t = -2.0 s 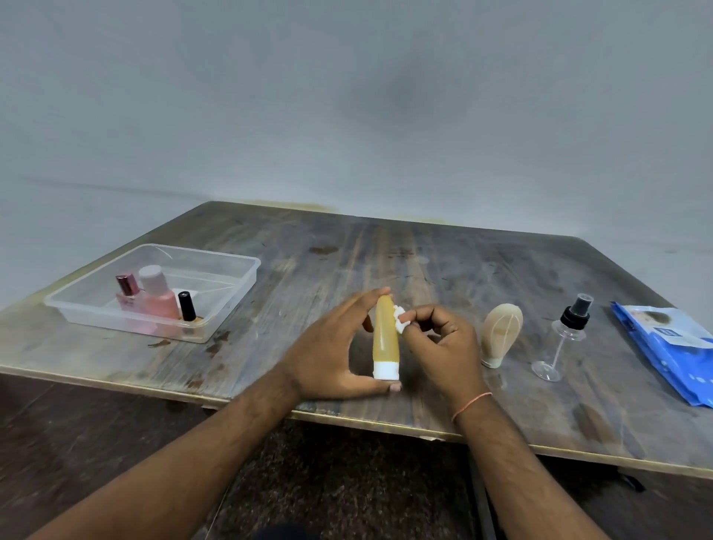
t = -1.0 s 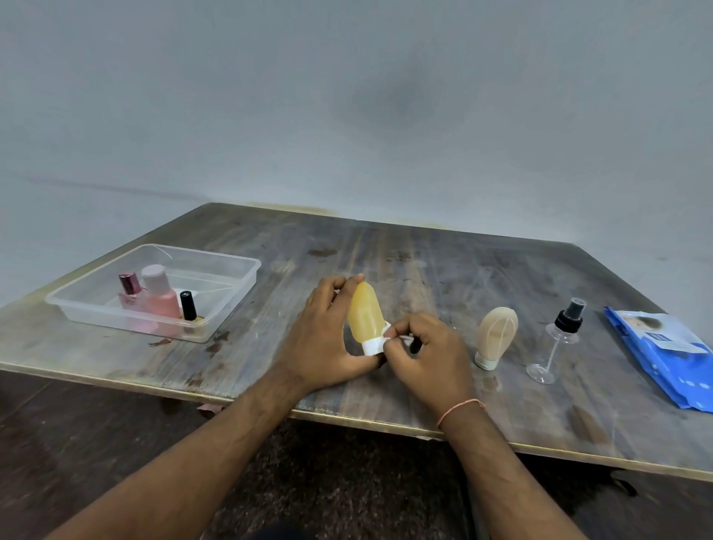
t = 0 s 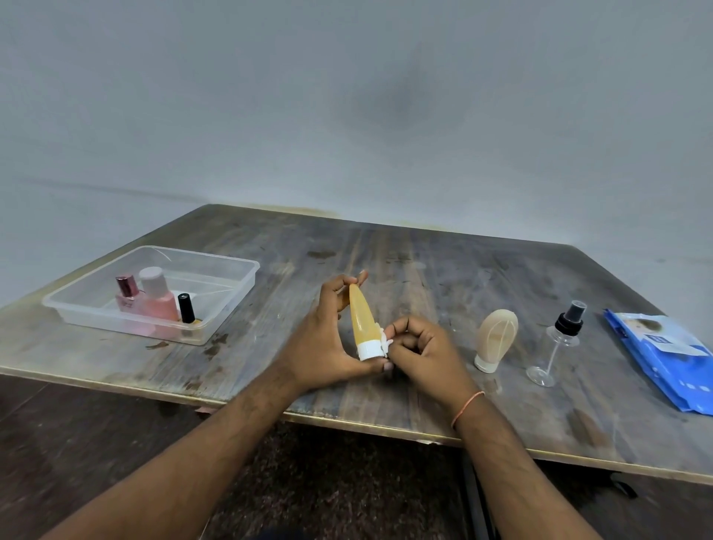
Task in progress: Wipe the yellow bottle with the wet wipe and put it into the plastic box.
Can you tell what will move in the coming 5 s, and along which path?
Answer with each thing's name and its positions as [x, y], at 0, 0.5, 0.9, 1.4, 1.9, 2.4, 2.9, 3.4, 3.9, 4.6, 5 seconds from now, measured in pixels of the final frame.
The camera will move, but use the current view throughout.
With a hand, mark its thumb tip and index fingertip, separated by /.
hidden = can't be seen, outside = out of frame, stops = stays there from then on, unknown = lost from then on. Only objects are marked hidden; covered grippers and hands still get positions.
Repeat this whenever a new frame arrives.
yellow bottle: [364, 322] [364, 323] [364, 322] [370, 315] [364, 310] [361, 316] [367, 318] [365, 308] [189, 233] [90, 260] [99, 286]
left hand: [389, 365]/[357, 280] [390, 367]/[360, 282] [389, 366]/[361, 282] [384, 359]/[361, 279] [392, 353]/[357, 270] [388, 358]/[355, 274] [384, 357]/[365, 273] [357, 354]/[355, 262] [166, 216]/[177, 205] [74, 239]/[79, 237] [85, 270]/[90, 272]
right hand: [389, 348]/[384, 340] [388, 345]/[384, 340] [375, 350]/[383, 334] [375, 348]/[390, 335] [386, 335]/[382, 333] [384, 334]/[378, 335] [396, 323]/[396, 321] [377, 300]/[381, 287] [204, 223]/[202, 206] [86, 229]/[100, 236] [82, 232]/[114, 269]

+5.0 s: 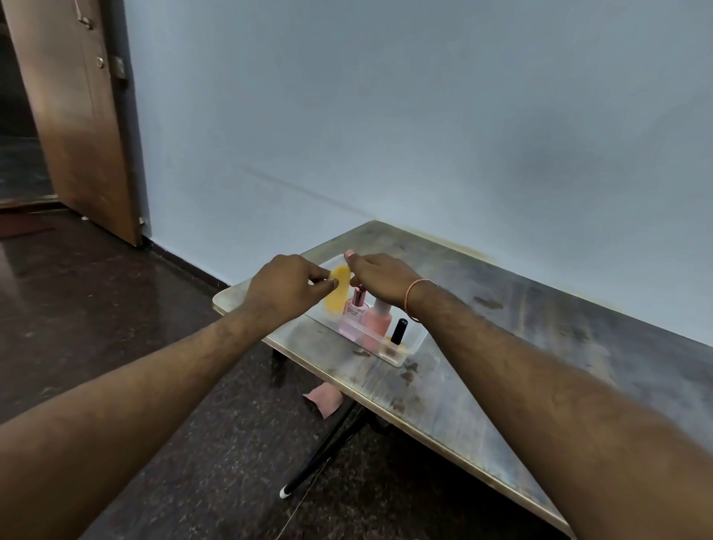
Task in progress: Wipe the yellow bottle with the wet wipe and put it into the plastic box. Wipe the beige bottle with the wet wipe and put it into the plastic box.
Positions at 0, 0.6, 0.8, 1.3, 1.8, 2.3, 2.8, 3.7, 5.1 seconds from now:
white wet wipe: hidden hidden hidden hidden hidden [594, 445] [601, 444] [629, 454] outside
left hand: [335, 275]/[331, 275] [341, 285]/[339, 286] [340, 286]/[333, 275] [352, 279]/[346, 235] [513, 343]/[513, 295] [590, 466]/[585, 423] [582, 427]/[594, 436] [599, 420]/[611, 432] outside
right hand: [350, 248]/[350, 279] [353, 253]/[355, 295] [355, 255]/[355, 291] [378, 265]/[379, 248] [529, 358]/[533, 312] [635, 493]/[630, 459] [617, 464]/[612, 453] [662, 476]/[652, 460] outside

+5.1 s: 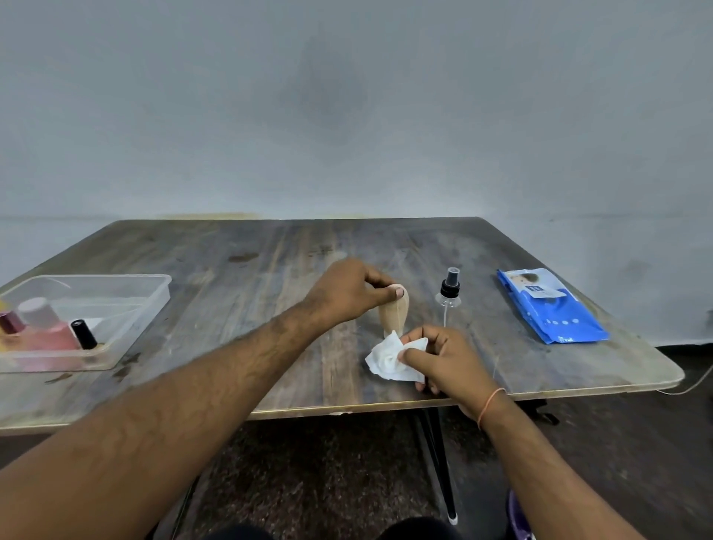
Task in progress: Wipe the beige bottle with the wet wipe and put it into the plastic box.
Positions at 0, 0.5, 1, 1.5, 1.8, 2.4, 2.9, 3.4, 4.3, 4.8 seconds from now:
white wet wipe: [394, 357] [386, 354] [323, 320] [304, 324] [295, 353] [299, 335] [312, 321] [314, 315] [306, 317] [294, 345]
beige bottle: [393, 312] [315, 329] [304, 336] [310, 353] [301, 344] [284, 355] [305, 342] [311, 340] [311, 348] [312, 333]
left hand: [399, 288]/[399, 287] [299, 295]/[304, 299] [283, 302]/[291, 304] [289, 319]/[295, 316] [284, 312]/[292, 315] [302, 328]/[312, 317] [305, 362]/[313, 305] [304, 375]/[310, 301] [309, 377]/[319, 306] [311, 374]/[309, 297]
right hand: [403, 351]/[398, 349] [395, 348]/[390, 345] [334, 304]/[328, 309] [318, 329]/[315, 310] [312, 358]/[304, 355] [311, 339]/[308, 333] [325, 325]/[321, 317] [328, 320]/[323, 312] [320, 326]/[315, 319] [312, 355]/[302, 351]

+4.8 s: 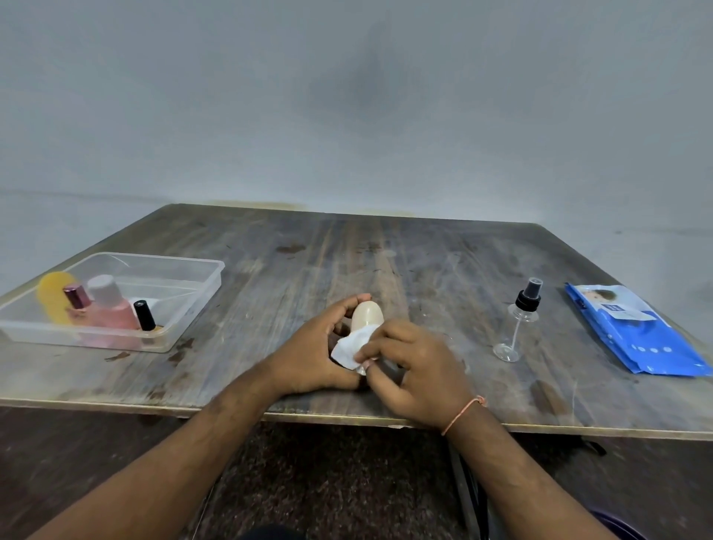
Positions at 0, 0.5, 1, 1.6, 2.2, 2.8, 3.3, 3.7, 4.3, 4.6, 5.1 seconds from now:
white wet wipe: [353, 347] [386, 309] [362, 339] [363, 346] [370, 336] [381, 340] [367, 346] [380, 314] [369, 319] [352, 352] [369, 322]
beige bottle: [367, 335] [372, 349] [366, 335] [369, 338] [359, 330] [360, 337] [360, 334] [368, 354] [370, 361] [368, 351] [367, 355]
left hand: [367, 379]/[369, 296] [369, 394]/[378, 306] [366, 380]/[369, 295] [366, 382]/[372, 298] [366, 370]/[364, 286] [375, 380]/[373, 290] [374, 379]/[364, 293] [379, 402]/[379, 310] [387, 410]/[388, 319] [381, 400]/[379, 318] [382, 405]/[381, 315]
right hand: [371, 360]/[362, 354] [393, 318]/[390, 309] [374, 348]/[369, 342] [372, 354]/[365, 343] [381, 339]/[373, 330] [383, 336]/[377, 326] [373, 355]/[365, 346] [388, 326]/[383, 313] [386, 324]/[381, 316] [368, 353]/[361, 344] [384, 326]/[379, 318]

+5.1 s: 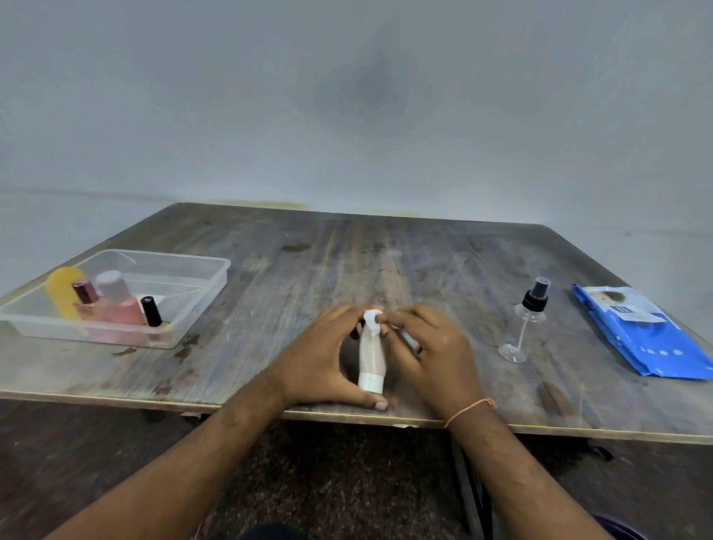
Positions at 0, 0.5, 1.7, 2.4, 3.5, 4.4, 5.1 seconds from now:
white wet wipe: [374, 321] [368, 344] [388, 319] [383, 317] [364, 346] [385, 325] [369, 349]
beige bottle: [372, 354] [362, 329] [375, 350] [374, 351] [358, 333] [366, 344] [364, 340]
left hand: [386, 404]/[386, 314] [380, 378]/[362, 290] [386, 403]/[387, 307] [385, 401]/[388, 308] [380, 377]/[372, 286] [386, 395]/[379, 299] [385, 393]/[376, 299]
right hand: [389, 325]/[384, 316] [381, 344]/[375, 336] [396, 318]/[390, 312] [393, 321]/[387, 314] [373, 352]/[367, 341] [393, 326]/[388, 315] [378, 353]/[368, 344]

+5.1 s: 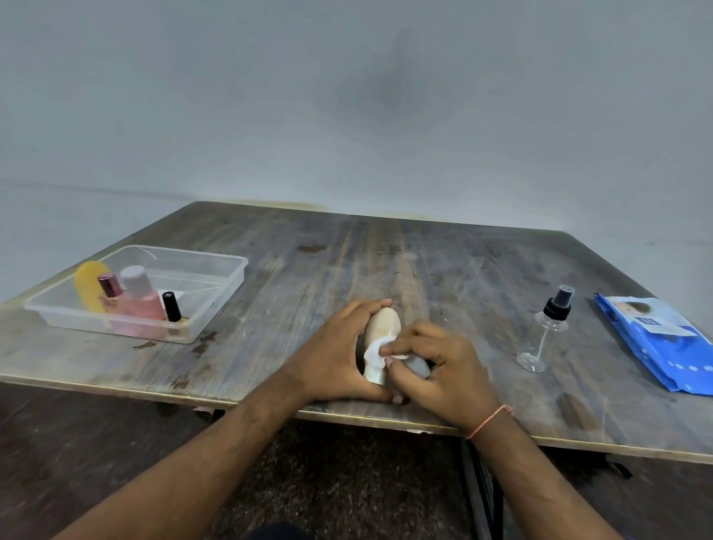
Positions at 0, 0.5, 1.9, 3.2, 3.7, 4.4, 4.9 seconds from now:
white wet wipe: [384, 352] [403, 324] [395, 361] [426, 326] [413, 340] [396, 341] [396, 341]
beige bottle: [380, 343] [399, 358] [389, 339] [386, 327] [390, 330] [348, 300] [132, 219]
left hand: [400, 397]/[393, 301] [398, 406]/[403, 316] [390, 387]/[390, 301] [387, 374]/[386, 284] [394, 375]/[391, 284] [351, 349]/[355, 243] [124, 220]/[125, 155]
right hand: [393, 356]/[384, 347] [409, 327]/[404, 316] [403, 361]/[395, 356] [423, 333]/[421, 327] [418, 329]/[417, 317] [359, 295]/[362, 267] [130, 211]/[145, 183]

